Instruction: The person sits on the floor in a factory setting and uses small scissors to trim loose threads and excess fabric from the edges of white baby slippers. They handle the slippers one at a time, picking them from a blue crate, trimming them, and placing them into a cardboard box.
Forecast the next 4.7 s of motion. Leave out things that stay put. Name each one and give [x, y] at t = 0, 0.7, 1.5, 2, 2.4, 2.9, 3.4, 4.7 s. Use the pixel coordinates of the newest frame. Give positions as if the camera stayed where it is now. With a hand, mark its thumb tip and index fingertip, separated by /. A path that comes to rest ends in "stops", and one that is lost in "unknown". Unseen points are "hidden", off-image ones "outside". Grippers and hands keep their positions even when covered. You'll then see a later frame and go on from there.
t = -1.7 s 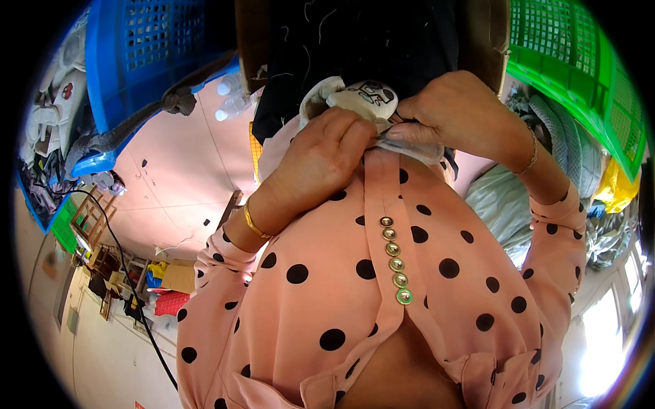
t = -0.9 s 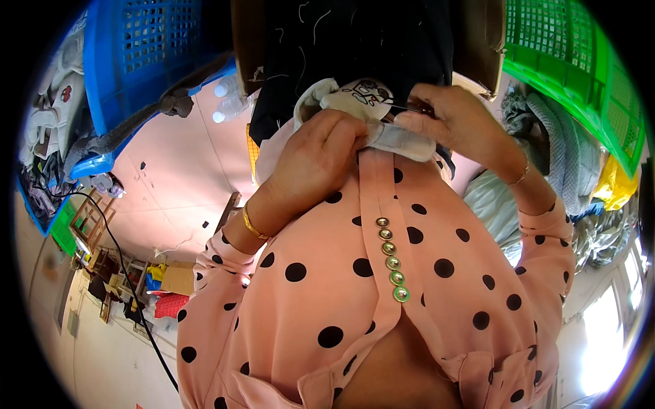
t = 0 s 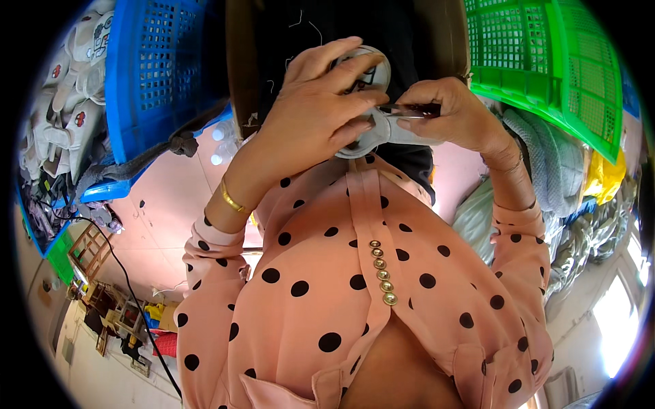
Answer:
white baby slipper with strap and cartoon print: [366, 110] [353, 163] [340, 180] [340, 180] [339, 182] [372, 162] [374, 152] [345, 138]
small thread-snipping scissors: [412, 110] [383, 123] [365, 143] [360, 143] [359, 144] [400, 117] [408, 110] [381, 109]
left hand: [365, 122]/[377, 102] [341, 150]/[338, 143] [331, 163]/[335, 156] [331, 163]/[337, 154] [332, 165]/[337, 159] [355, 155]/[348, 140] [346, 130]/[336, 132] [337, 107]/[341, 103]
right hand: [406, 124]/[399, 114] [357, 136]/[363, 130] [364, 156]/[396, 142] [359, 156]/[390, 142] [358, 154]/[387, 142] [377, 130]/[374, 118] [390, 123]/[391, 111] [358, 118]/[354, 123]

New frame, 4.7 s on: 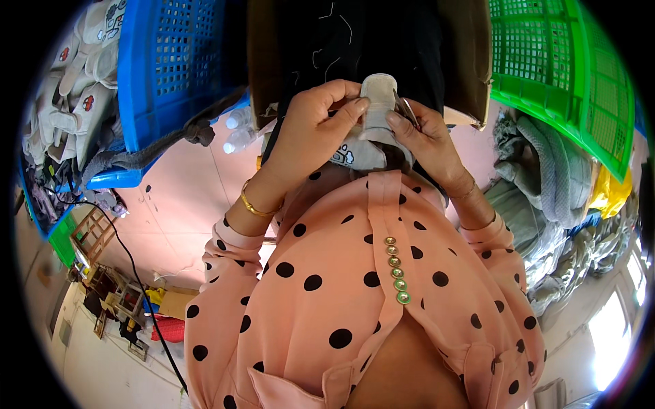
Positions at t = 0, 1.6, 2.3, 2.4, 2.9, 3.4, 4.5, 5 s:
white baby slipper with strap and cartoon print: [370, 138] [368, 132] [369, 111] [372, 112] [384, 108] [378, 126] [369, 118] [366, 122]
small thread-snipping scissors: [408, 111] [431, 117] [430, 110] [429, 109] [423, 110] [415, 113] [418, 105] [410, 103]
left hand: [367, 106]/[369, 102] [347, 79]/[354, 83] [313, 88]/[304, 72] [336, 123]/[331, 110] [358, 136]/[380, 118] [356, 154]/[359, 148] [356, 117]/[372, 87] [372, 81]/[373, 78]
right hand: [386, 118]/[380, 122] [409, 123]/[423, 100] [411, 117]/[429, 94] [411, 115]/[428, 93] [415, 117]/[425, 89] [409, 122]/[412, 102] [387, 125]/[387, 97] [405, 112]/[416, 101]

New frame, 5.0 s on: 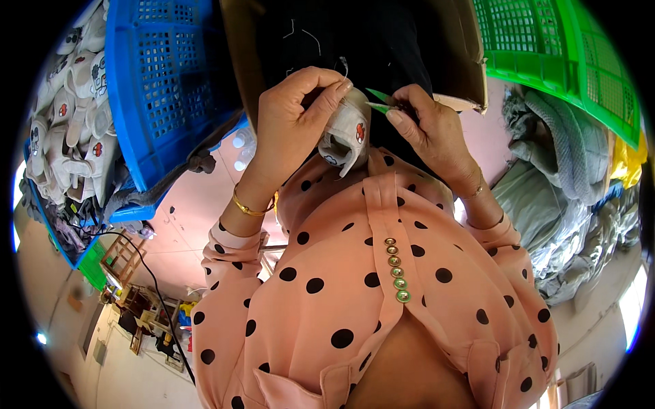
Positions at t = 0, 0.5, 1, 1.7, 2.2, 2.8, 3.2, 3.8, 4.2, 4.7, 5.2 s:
white baby slipper with strap and cartoon print: [346, 131] [350, 132] [353, 130] [363, 132] [363, 130] [364, 125] [371, 145] [376, 132] [376, 109] [371, 118] [370, 118]
small thread-snipping scissors: [390, 103] [374, 105] [379, 95] [389, 91] [397, 101] [392, 88] [394, 105] [407, 92] [404, 71] [403, 80] [399, 84]
left hand: [344, 90]/[345, 87] [353, 87]/[354, 77] [343, 81]/[345, 78] [360, 112]/[360, 105] [361, 87]/[361, 85] [358, 84]/[356, 82] [331, 98]/[339, 101] [339, 97]/[350, 65] [350, 101]/[353, 90] [344, 109]/[344, 108] [329, 76]/[333, 90]
right hand: [384, 114]/[397, 99] [371, 118]/[397, 115] [377, 104]/[396, 104] [374, 93]/[373, 92] [387, 112]/[415, 109] [388, 96]/[412, 99] [378, 119]/[377, 107] [391, 107]/[387, 89] [391, 88]/[381, 65] [392, 97]/[391, 73] [387, 100]/[386, 74]

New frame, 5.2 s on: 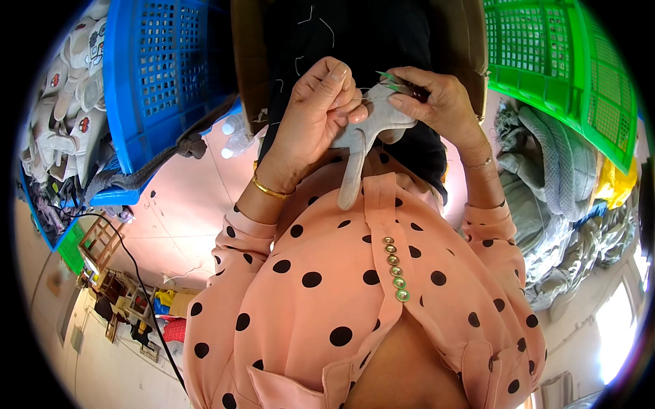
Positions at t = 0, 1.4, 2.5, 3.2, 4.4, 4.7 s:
white baby slipper with strap and cartoon print: [375, 117] [373, 118] [364, 122] [373, 127] [379, 136] [378, 132]
small thread-snipping scissors: [405, 86] [402, 86] [398, 84] [405, 94] [402, 104] [404, 88]
left hand: [341, 69]/[343, 84] [356, 103]/[351, 103] [349, 104]/[347, 96] [364, 109]/[348, 112] [358, 80]/[359, 77] [335, 147]/[352, 107]
right hand: [392, 100]/[393, 74] [386, 103]/[389, 78] [383, 99]/[386, 76] [387, 107]/[396, 87] [397, 113]/[426, 104] [394, 99]/[426, 100]

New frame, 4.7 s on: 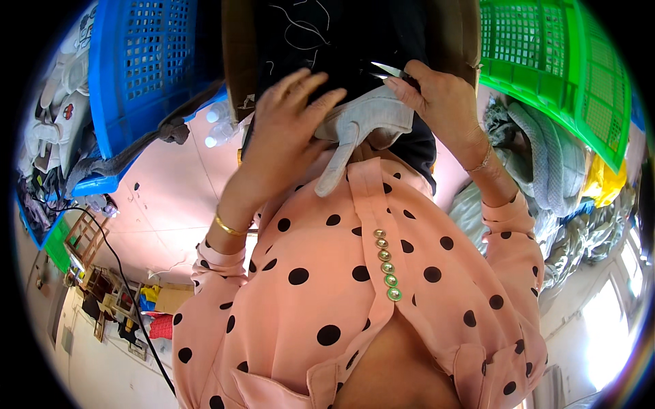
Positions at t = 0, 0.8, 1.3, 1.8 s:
white baby slipper with strap and cartoon print: [368, 117] [364, 126] [370, 123] [376, 128]
small thread-snipping scissors: [397, 74] [406, 100] [407, 100] [409, 132]
left hand: [323, 132]/[343, 91] [348, 109]/[345, 104] [362, 125]/[365, 118] [370, 113]/[375, 108]
right hand: [386, 84]/[419, 87] [390, 113]/[397, 103] [387, 108]/[392, 101] [392, 140]/[410, 117]

